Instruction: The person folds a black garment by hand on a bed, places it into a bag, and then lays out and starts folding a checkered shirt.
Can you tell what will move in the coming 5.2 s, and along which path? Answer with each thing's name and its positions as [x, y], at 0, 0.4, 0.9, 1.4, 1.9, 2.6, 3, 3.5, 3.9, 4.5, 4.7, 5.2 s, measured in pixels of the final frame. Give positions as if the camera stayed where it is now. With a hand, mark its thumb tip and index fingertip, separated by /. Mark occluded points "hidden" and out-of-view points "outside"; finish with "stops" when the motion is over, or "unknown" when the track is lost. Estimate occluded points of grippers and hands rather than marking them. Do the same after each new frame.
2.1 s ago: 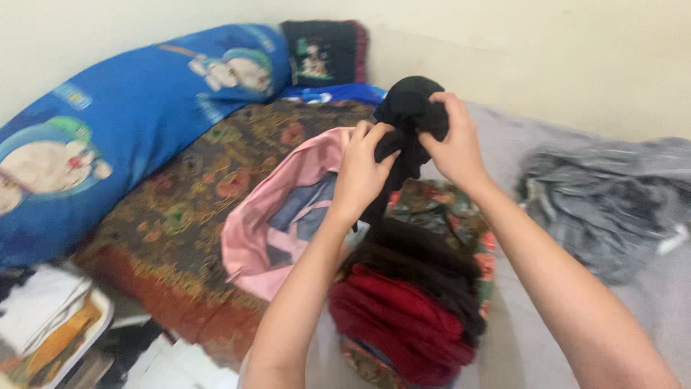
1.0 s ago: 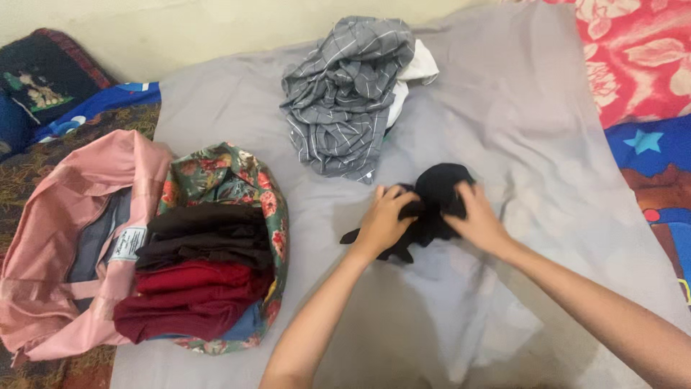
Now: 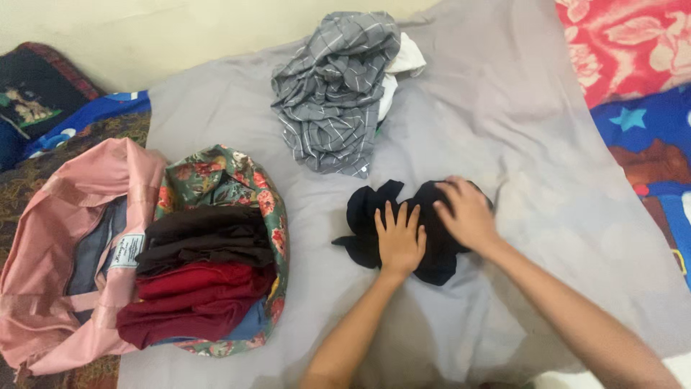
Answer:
black shirt: [426, 225] [428, 222] [432, 225] [432, 232] [432, 215] [438, 210] [451, 213] [434, 216] [413, 225] [415, 226] [415, 226] [434, 220]
left hand: [423, 227]/[416, 204] [422, 224]/[417, 202] [419, 217]/[414, 212] [421, 230]/[419, 217] [422, 234]/[420, 227] [418, 229]/[415, 214] [444, 215]/[436, 187] [417, 205]/[410, 194] [407, 202]/[396, 187] [409, 208]/[387, 191] [412, 210]/[384, 195] [421, 195]/[406, 181]
right hand: [438, 204]/[440, 185] [436, 204]/[441, 181] [437, 196]/[445, 185] [435, 218]/[438, 202] [465, 155]/[467, 153] [425, 249]/[430, 245] [433, 252]/[431, 247] [455, 209]/[470, 184] [429, 217]/[427, 204] [421, 212]/[419, 196] [425, 213]/[416, 198] [433, 183]/[432, 166]

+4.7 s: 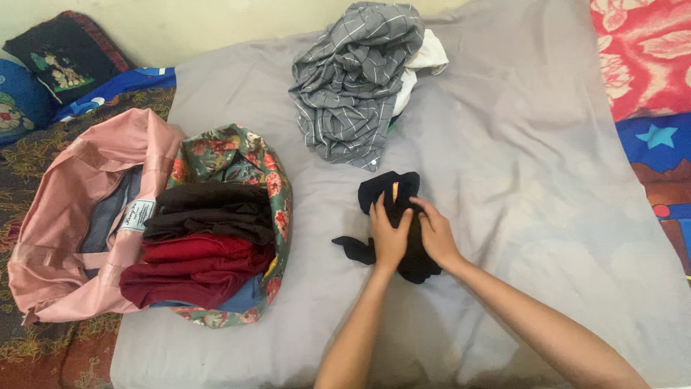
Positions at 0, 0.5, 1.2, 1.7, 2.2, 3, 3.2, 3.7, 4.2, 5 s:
black shirt: [410, 227] [429, 222] [396, 217] [399, 221] [402, 221] [405, 215] [402, 215] [405, 212] [411, 199] [408, 190]
left hand: [408, 210]/[383, 192] [419, 196]/[406, 181] [358, 209]/[349, 199] [383, 211]/[375, 187] [384, 215]/[372, 189] [384, 215]/[374, 192] [381, 217]/[373, 193] [384, 220]/[371, 195] [391, 225]/[379, 197] [366, 213]/[363, 207]
right hand: [423, 215]/[415, 199] [432, 184]/[433, 167] [423, 203]/[415, 196] [410, 228]/[399, 219] [406, 193]/[403, 180] [407, 176]/[405, 158] [393, 204]/[393, 193] [411, 179]/[410, 179] [437, 137]/[433, 126] [415, 212]/[413, 210]

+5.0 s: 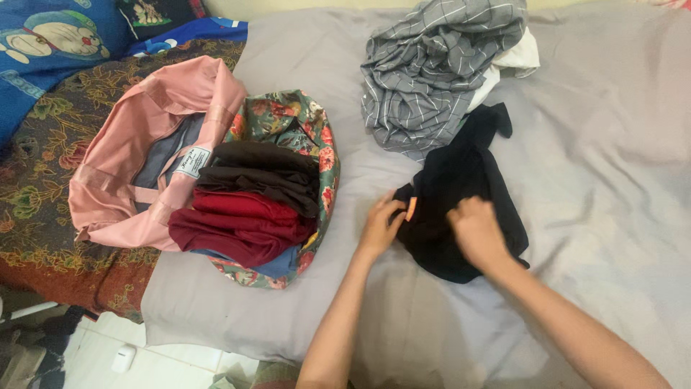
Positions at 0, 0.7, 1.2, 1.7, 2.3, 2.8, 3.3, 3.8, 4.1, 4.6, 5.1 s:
black shirt: [456, 200] [470, 204] [459, 210] [459, 207] [464, 199] [455, 207] [446, 222] [443, 238] [448, 258] stops
left hand: [405, 213]/[403, 207] [397, 226]/[406, 202] [404, 205]/[399, 203] [381, 211]/[374, 205] [398, 198]/[381, 183] [347, 172]/[351, 169] [399, 196]/[390, 184] [415, 213]/[412, 198] [447, 210]/[459, 200] [407, 201]/[390, 190] [453, 177]/[455, 169]
right hand: [457, 225]/[455, 222] [432, 222]/[418, 207] [453, 179]/[446, 169] [402, 224]/[405, 209] [404, 180]/[404, 167] [431, 222]/[416, 200] [419, 268]/[404, 253] [449, 207]/[445, 189] [457, 238]/[463, 237] [441, 201]/[425, 179] [465, 203]/[453, 203]

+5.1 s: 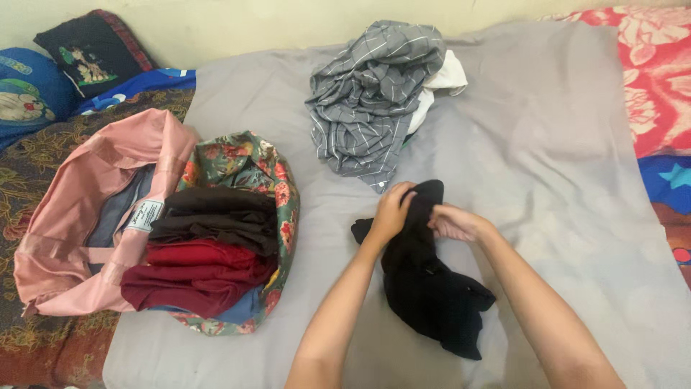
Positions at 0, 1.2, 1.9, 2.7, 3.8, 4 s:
black shirt: [423, 270] [423, 241] [428, 241] [449, 226] [441, 235] [436, 234]
left hand: [412, 192]/[413, 184] [386, 159]/[391, 148] [424, 214]/[415, 189] [419, 214]/[413, 190] [428, 220]/[420, 194] [418, 214]/[411, 189]
right hand: [430, 214]/[419, 215] [441, 196]/[435, 195] [445, 204]/[444, 193] [526, 171]/[531, 181] [474, 202]/[480, 193] [438, 206]/[443, 196]

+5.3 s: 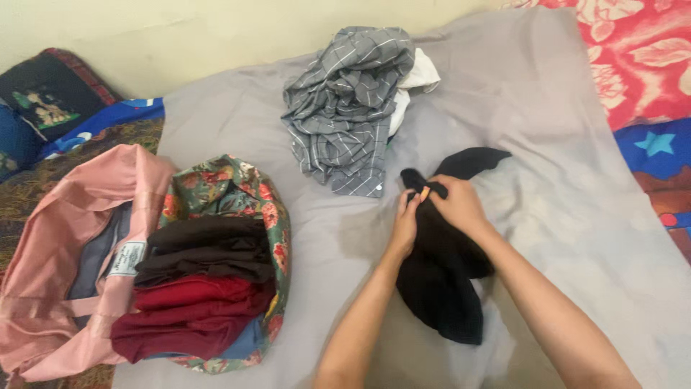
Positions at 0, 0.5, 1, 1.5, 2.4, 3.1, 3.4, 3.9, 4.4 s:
black shirt: [441, 246] [429, 220] [435, 220] [418, 225] [423, 211] [413, 218] [410, 217] [415, 219] [422, 221]
left hand: [413, 197]/[415, 193] [347, 177]/[346, 174] [435, 235]/[434, 227] [361, 252]/[353, 257] [362, 171]/[358, 163] [376, 214]/[370, 190] [385, 226]/[384, 210] [400, 244]/[390, 215] [399, 245]/[393, 215]
right hand: [431, 192]/[429, 182] [509, 184]/[518, 176] [439, 198]/[445, 176] [495, 183]/[494, 174] [479, 152]/[476, 146] [420, 204]/[424, 179] [413, 216]/[417, 189] [422, 221]/[422, 199] [457, 228]/[468, 221]

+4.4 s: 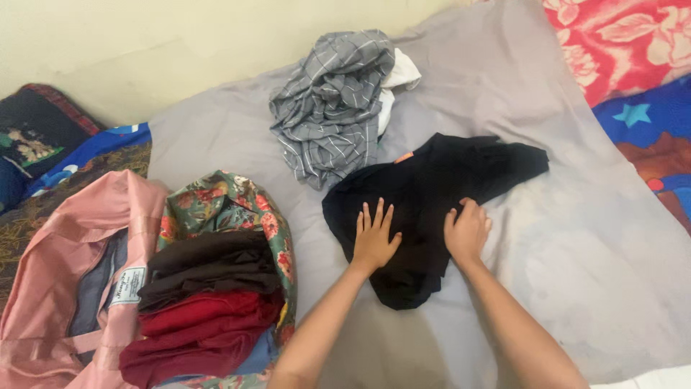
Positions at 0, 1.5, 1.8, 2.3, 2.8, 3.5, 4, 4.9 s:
black shirt: [419, 207] [423, 213] [422, 213] [425, 215] [426, 217] [425, 214] [435, 217] [439, 211]
left hand: [399, 234]/[389, 205] [432, 257]/[433, 223] [432, 286]/[439, 235] [436, 270]/[439, 230] [435, 283]/[434, 231] [420, 251]/[411, 218] [365, 204]/[363, 193] [348, 191]/[343, 171]
right hand: [453, 210]/[462, 202] [466, 234]/[479, 226] [501, 223]/[504, 220] [456, 259]/[457, 216] [517, 235]/[513, 220] [499, 257]/[513, 264] [410, 222]/[402, 215] [368, 177]/[353, 160]

